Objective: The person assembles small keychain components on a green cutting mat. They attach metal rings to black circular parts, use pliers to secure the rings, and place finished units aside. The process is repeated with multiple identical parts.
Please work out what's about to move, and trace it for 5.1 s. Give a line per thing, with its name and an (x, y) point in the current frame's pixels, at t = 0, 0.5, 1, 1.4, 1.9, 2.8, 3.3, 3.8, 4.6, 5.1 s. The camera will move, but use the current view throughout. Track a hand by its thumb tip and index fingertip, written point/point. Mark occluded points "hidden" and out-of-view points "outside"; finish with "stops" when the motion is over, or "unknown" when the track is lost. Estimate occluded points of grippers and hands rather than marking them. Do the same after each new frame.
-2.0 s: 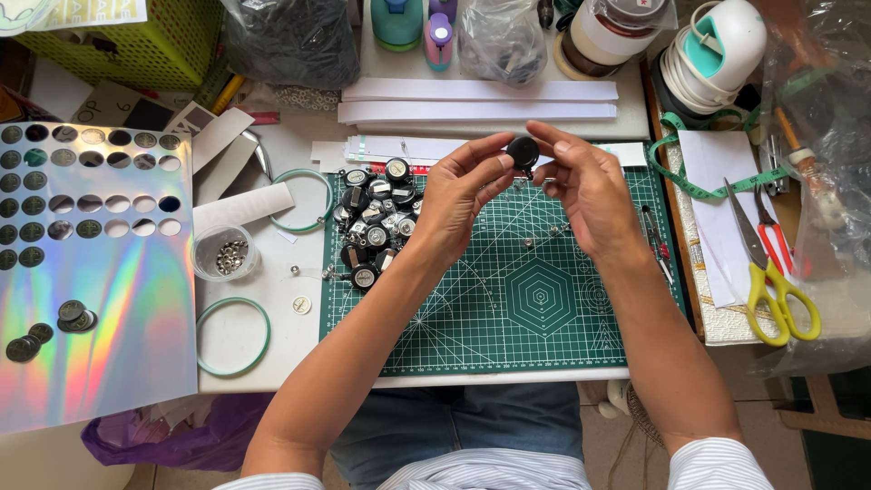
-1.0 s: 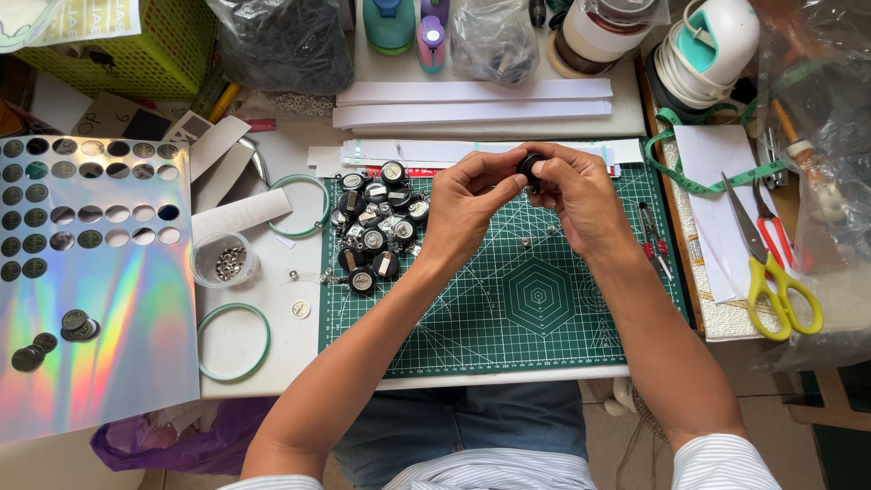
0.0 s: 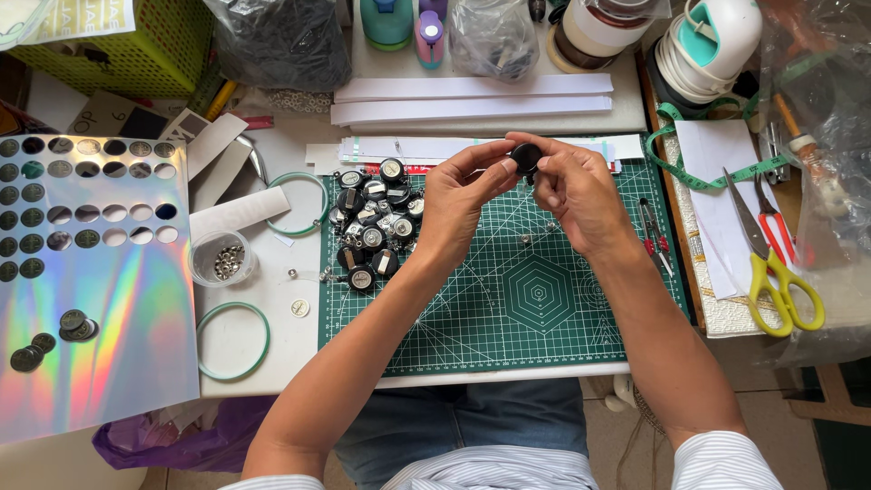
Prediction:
right hand: (542, 163)/(513, 139) (540, 162)/(515, 141) (537, 163)/(519, 146) (534, 162)/(520, 145) (557, 125)/(543, 128) (527, 148)/(519, 140) (548, 130)/(539, 138) (531, 155)/(517, 140) (533, 156)/(524, 149) (557, 131)/(537, 139)

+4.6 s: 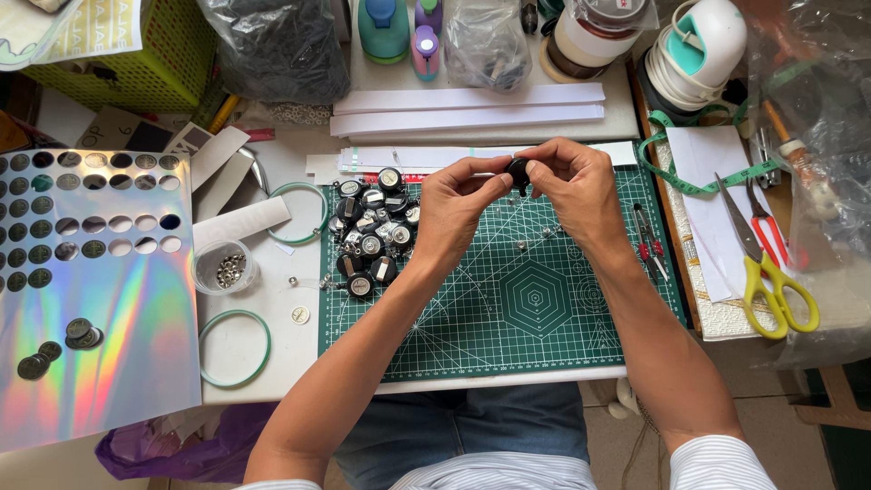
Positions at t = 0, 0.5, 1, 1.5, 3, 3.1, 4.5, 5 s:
black round badge reel: (520, 170) (510, 166) (512, 167) (521, 173) (516, 175) (515, 175) (570, 222) (573, 214)
left hand: (507, 180)/(509, 161) (495, 170)/(498, 152) (498, 173)/(502, 154) (511, 180)/(513, 160) (500, 177)/(506, 160) (499, 177)/(505, 160) (554, 212)/(560, 199) (535, 231)/(535, 222)
right hand: (526, 164)/(518, 157) (549, 140)/(530, 148) (527, 165)/(513, 148) (529, 168)/(519, 155) (518, 158)/(510, 155) (521, 157)/(511, 154) (442, 392)/(471, 362) (456, 381)/(477, 347)

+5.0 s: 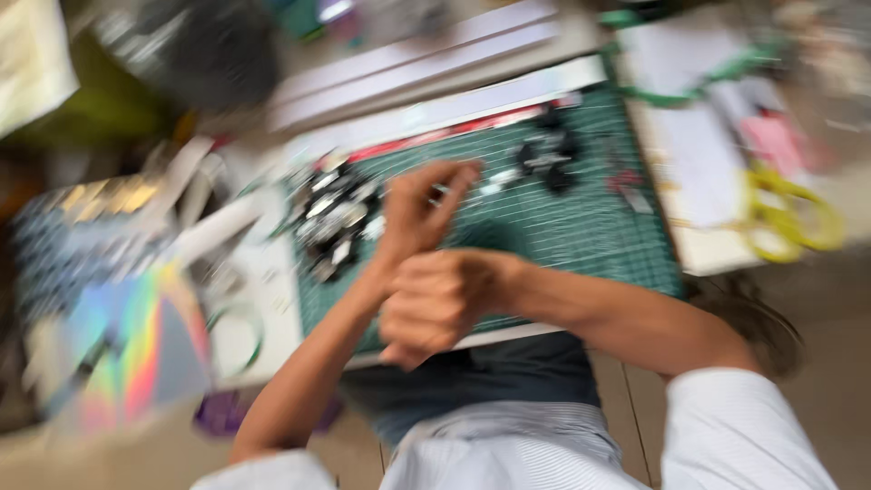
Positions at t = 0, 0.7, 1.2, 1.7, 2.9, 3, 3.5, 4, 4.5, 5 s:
black round badge reel: (359, 188) (359, 188) (348, 180) (334, 172) (402, 136) (419, 140) (411, 155) (405, 160) (418, 173) (447, 179)
small red-handled pliers: (625, 181) (625, 181) (625, 181) (625, 181) (646, 201) (629, 218) (569, 243) (614, 205) (586, 210) (536, 213)
left hand: (476, 180)/(479, 169) (373, 259)/(364, 249) (353, 212)/(356, 184) (347, 179)/(337, 161) (399, 137)/(412, 113) (414, 140)/(422, 109) (399, 136)/(435, 146) (430, 155)/(421, 143) (399, 142)/(438, 170) (424, 161)/(470, 167)
right hand: (386, 347)/(412, 311) (392, 184)/(398, 177) (395, 211)/(402, 208) (378, 206)/(378, 179) (656, 176)/(660, 164) (641, 192)/(647, 180) (597, 225)/(600, 220) (628, 209)/(609, 178) (600, 202)/(582, 196) (515, 219)/(521, 193)

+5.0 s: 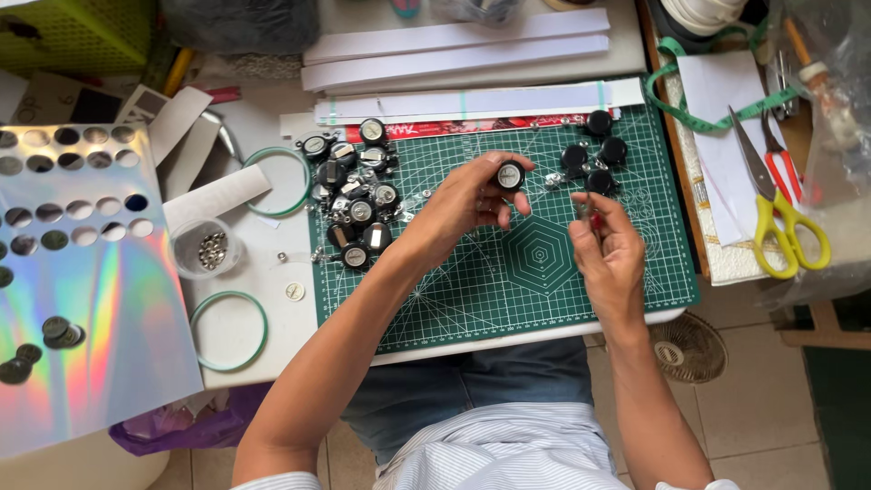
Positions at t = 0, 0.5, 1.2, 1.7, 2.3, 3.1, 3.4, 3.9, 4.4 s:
black round badge reel: (509, 176) (531, 200) (528, 201) (528, 202) (528, 204) stops
small red-handled pliers: (593, 219) (579, 232) (562, 234) stops
left hand: (494, 153)/(531, 167) (520, 194)/(537, 187) (517, 195)/(538, 186) (520, 198)/(538, 187) (522, 201)/(536, 191) (522, 207)/(535, 194) stops
right hand: (570, 223)/(572, 198) (558, 227)/(572, 193) (540, 233)/(547, 198) (540, 233)/(544, 199) stops

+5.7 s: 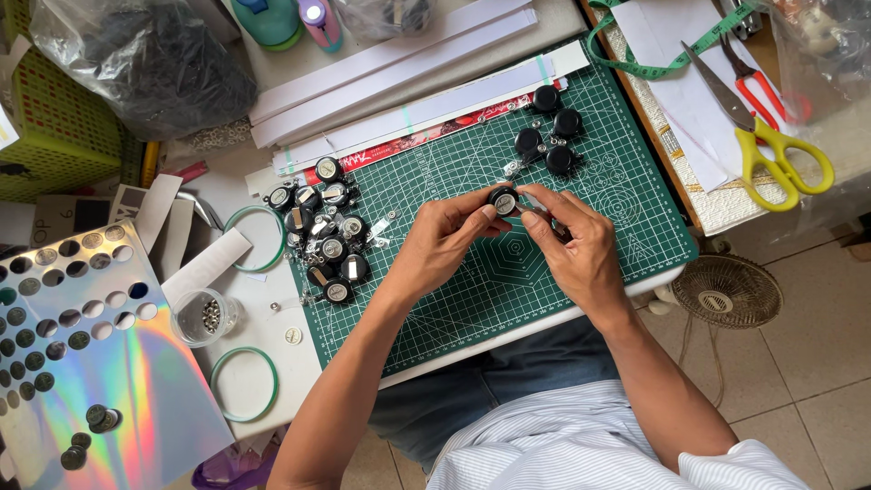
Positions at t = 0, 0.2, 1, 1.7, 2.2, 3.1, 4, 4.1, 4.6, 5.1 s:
small red-handled pliers: (543, 219) (544, 220) (544, 223) (545, 224) (544, 224) (546, 227) (544, 230) (544, 230) (543, 233) (544, 238)
left hand: (494, 208)/(509, 184) (496, 209)/(511, 185) (497, 212)/(513, 191) (497, 210)/(513, 190) (495, 208)/(512, 189) (494, 208)/(511, 187) (495, 208)/(515, 191) (496, 209)/(516, 192) (496, 210)/(514, 195) (501, 211)/(513, 203)
right hand: (525, 217)/(523, 190) (524, 217)/(524, 190) (523, 220)/(527, 193) (523, 218)/(527, 195) (523, 217)/(528, 193) (522, 221)/(524, 197) (520, 224)/(525, 201) (520, 225)/(525, 201) (517, 228)/(522, 208) (517, 230)/(517, 210)

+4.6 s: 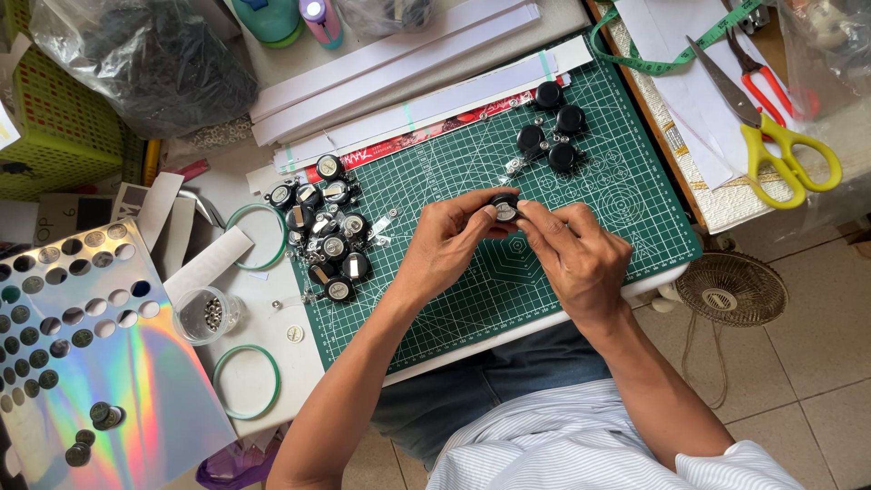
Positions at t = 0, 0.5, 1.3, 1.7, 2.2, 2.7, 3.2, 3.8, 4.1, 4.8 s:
black round badge reel: (505, 208) (502, 210) (494, 214) (493, 211) (488, 199) (497, 195) (501, 196) (497, 215) (503, 216) (507, 219)
small red-handled pliers: (546, 230) (547, 235) (548, 243) (541, 234) (581, 191) (602, 180) (625, 169) stops
left hand: (498, 207)/(517, 191) (503, 208)/(515, 199) (496, 211)/(511, 200) (492, 208)/(508, 198) (481, 195)/(503, 188) (487, 191)/(511, 184) (495, 196)/(511, 177) (496, 196)/(527, 195) (497, 197)/(527, 204) (499, 204)/(533, 208)
right hand: (519, 224)/(524, 204) (520, 227)/(520, 207) (522, 233)/(504, 219) (525, 231)/(504, 215) (564, 189)/(586, 156) (563, 180)/(579, 157) (503, 206)/(510, 196) (503, 222)/(515, 210) (504, 221)/(516, 211) (508, 227)/(523, 220)

